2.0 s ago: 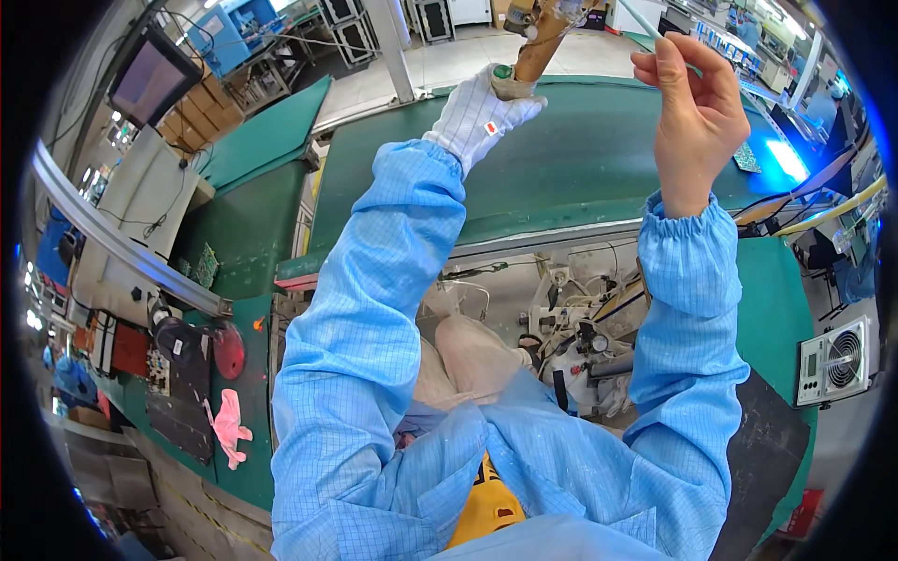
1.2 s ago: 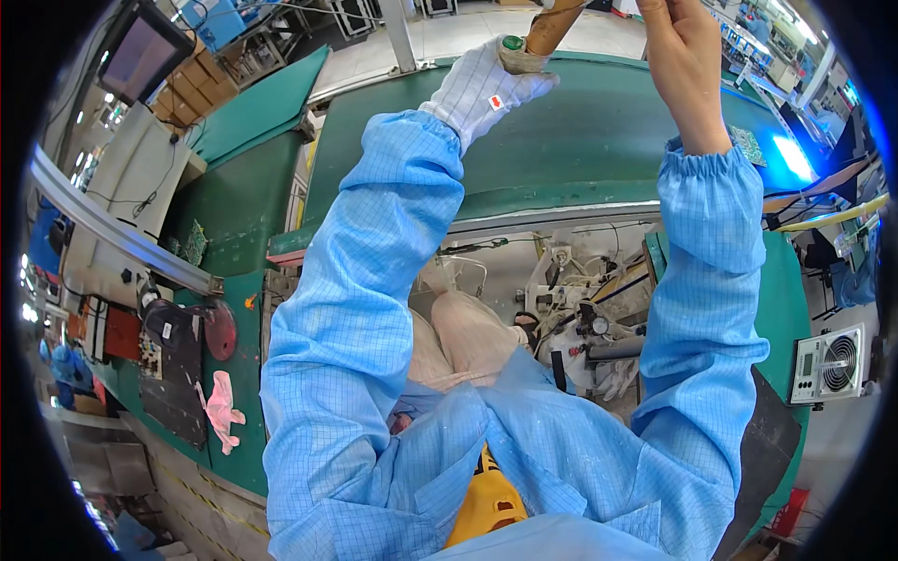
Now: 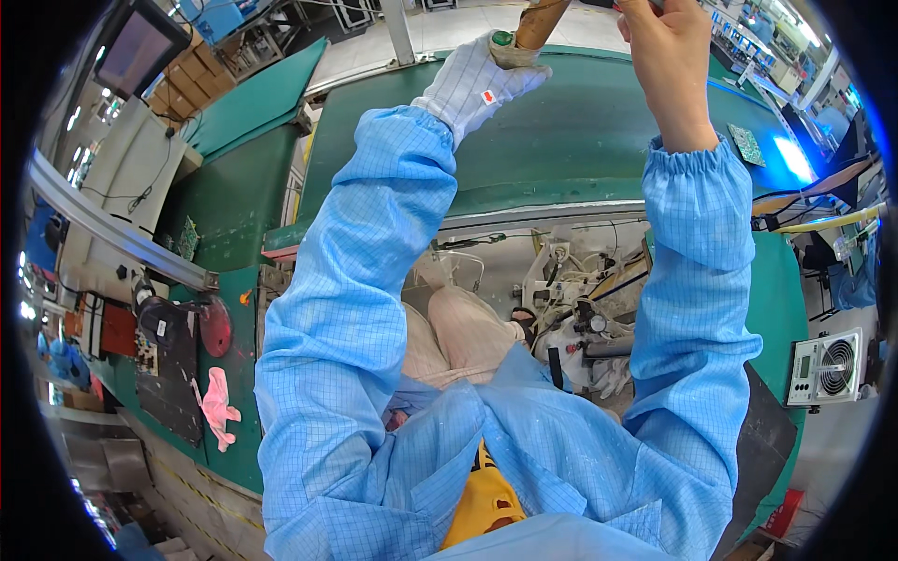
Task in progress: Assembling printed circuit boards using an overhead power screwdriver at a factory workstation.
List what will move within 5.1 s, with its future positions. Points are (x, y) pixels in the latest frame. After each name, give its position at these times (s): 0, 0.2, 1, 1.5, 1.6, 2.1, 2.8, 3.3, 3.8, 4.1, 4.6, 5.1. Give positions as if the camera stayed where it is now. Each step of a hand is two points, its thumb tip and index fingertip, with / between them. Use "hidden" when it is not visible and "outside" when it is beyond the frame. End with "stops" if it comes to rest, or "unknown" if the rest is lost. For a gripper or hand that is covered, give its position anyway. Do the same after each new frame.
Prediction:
tape-wrapped power screwdriver with green button: (537, 24) (534, 23) (532, 21) (529, 20) (529, 19) (528, 19) (525, 22) (526, 21) (518, 17) (516, 16) (512, 15) (521, 13)
left hand: (548, 80)/(514, 64) (548, 80)/(512, 68) (543, 74)/(505, 58) (537, 75)/(499, 60) (537, 74)/(500, 58) (535, 74)/(501, 56) (533, 81)/(502, 59) (538, 85)/(504, 67) (527, 72)/(495, 57) (524, 70)/(490, 51) (524, 71)/(491, 57) (524, 75)/(489, 60)

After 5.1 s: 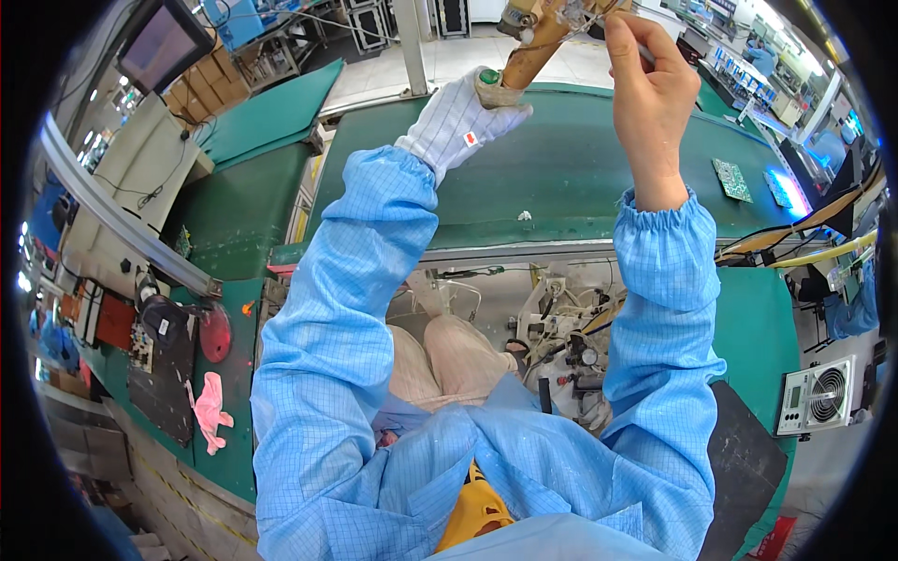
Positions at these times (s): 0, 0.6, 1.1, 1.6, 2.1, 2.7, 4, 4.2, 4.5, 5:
thin metal hand tool: (641, 53) (647, 55) (634, 46) (623, 47) (625, 47) (627, 47) (616, 46) (630, 49) (644, 59) (628, 55)
left hand: (529, 118)/(497, 101) (527, 117)/(500, 100) (528, 121)/(501, 102) (527, 122)/(497, 101) (523, 121)/(495, 102) (522, 118)/(491, 99) (519, 129)/(485, 99) (525, 129)/(491, 100) (515, 134)/(486, 110) (515, 126)/(484, 105)
right hand: (612, 25)/(610, 22) (613, 22)/(605, 22) (610, 20)/(593, 20) (594, 23)/(596, 21) (592, 24)/(591, 37) (597, 24)/(604, 29) (586, 24)/(597, 24) (591, 26)/(598, 30) (610, 28)/(619, 36) (594, 29)/(601, 27)

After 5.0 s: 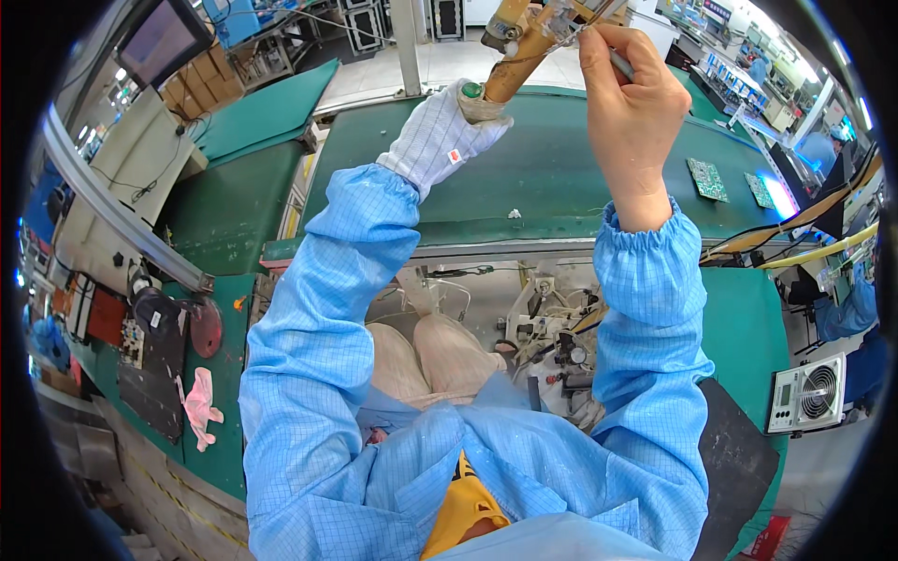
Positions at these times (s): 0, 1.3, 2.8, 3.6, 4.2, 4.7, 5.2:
tape-wrapped power screwdriver with green button: (521, 62) (516, 59) (508, 57) (490, 52) (491, 58) stops
thin metal hand tool: (617, 59) (631, 66) (602, 36) (620, 41) (615, 63) (575, 54) (592, 53)
left hand: (508, 127)/(479, 106) (504, 126)/(479, 106) (499, 132)/(481, 109) (489, 119)/(465, 101) (494, 126)/(476, 109) stops
right hand: (586, 34)/(593, 33) (592, 43)/(599, 39) (571, 14)/(568, 21) (595, 27)/(594, 38) (592, 41)/(590, 43) (576, 57)/(566, 52) (581, 44)/(588, 42)

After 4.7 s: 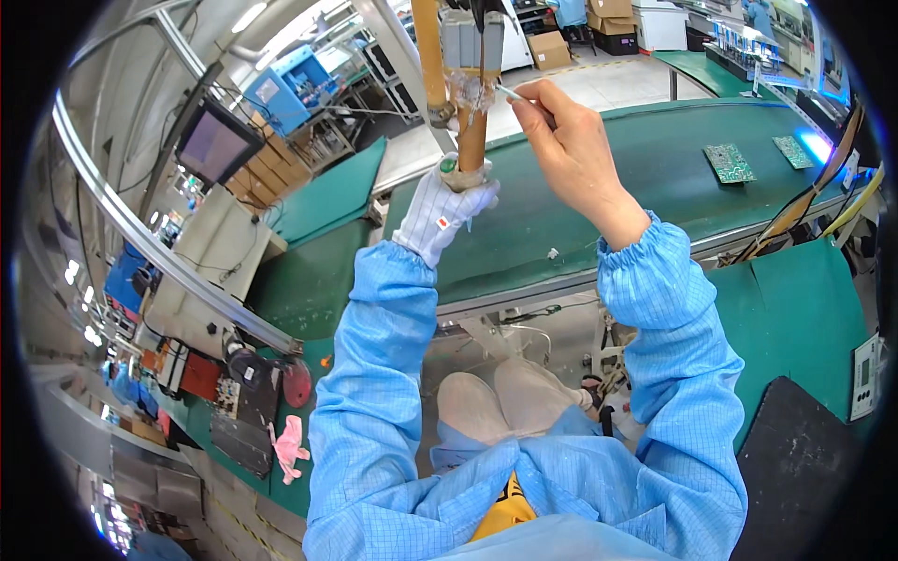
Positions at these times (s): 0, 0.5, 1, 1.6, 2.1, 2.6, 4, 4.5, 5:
tape-wrapped power screwdriver with green button: (473, 129) (472, 132) (483, 130) (497, 127) (496, 126) (515, 115) (564, 108) (541, 101) (514, 116)
thin metal hand tool: (523, 101) (524, 98) (498, 92) (528, 95) (512, 96) hidden (529, 94) (549, 90) (525, 95)
left hand: (497, 190)/(484, 173) (494, 189)/(481, 172) (500, 192)/(483, 177) (495, 188)/(473, 173) (492, 192)/(470, 175) (501, 190)/(478, 170) (510, 182)/(481, 171) (486, 176)/(461, 167) (485, 185)/(464, 169)
right hand: (522, 105)/(518, 101) (512, 96)/(517, 90) (487, 94)/(491, 88) (508, 95)/(513, 88) (499, 96)/(502, 94) (499, 94)/(495, 91) (512, 86)/(516, 87) (541, 88)/(552, 89) (507, 83)/(514, 81)

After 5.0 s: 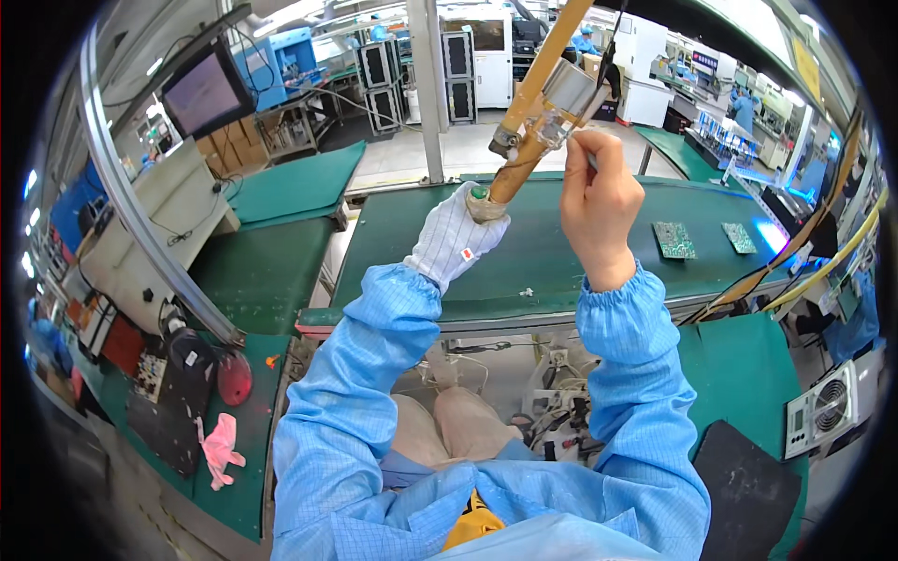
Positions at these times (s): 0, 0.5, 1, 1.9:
tape-wrapped power screwdriver with green button: (523, 161) (504, 162) (532, 171) (741, 438)
thin metal hand tool: (589, 158) (593, 163) (634, 246) (739, 406)
left hand: (502, 221)/(479, 200) (498, 221)/(475, 201) (540, 242)/(507, 213) (516, 280)/(516, 269)
right hand: (577, 143)/(585, 145) (592, 151)/(589, 153) (639, 251)/(633, 245) (732, 383)/(737, 387)

